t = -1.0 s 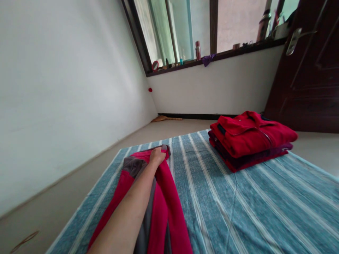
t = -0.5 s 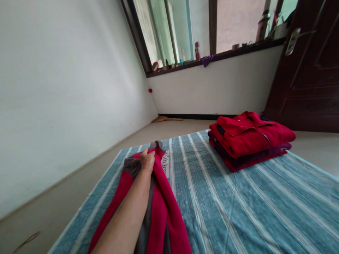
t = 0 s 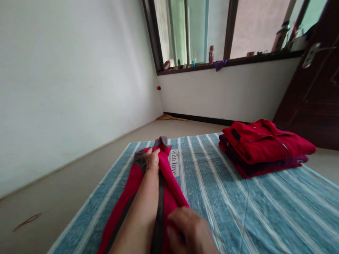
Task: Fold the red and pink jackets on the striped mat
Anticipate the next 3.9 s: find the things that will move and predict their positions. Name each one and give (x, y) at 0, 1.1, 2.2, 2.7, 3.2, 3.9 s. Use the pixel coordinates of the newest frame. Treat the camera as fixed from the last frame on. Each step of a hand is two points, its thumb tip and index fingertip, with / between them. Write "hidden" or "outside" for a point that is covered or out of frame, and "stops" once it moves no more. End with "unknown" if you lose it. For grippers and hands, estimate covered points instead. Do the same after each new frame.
pink and gray jacket: (148, 196) (155, 198) (154, 202) (157, 223) outside outside
left hand: (158, 150)/(156, 146) (173, 147)/(176, 144) (192, 163)/(182, 154) (182, 184)/(171, 171) (169, 246)/(158, 214) (160, 214)/(150, 195)

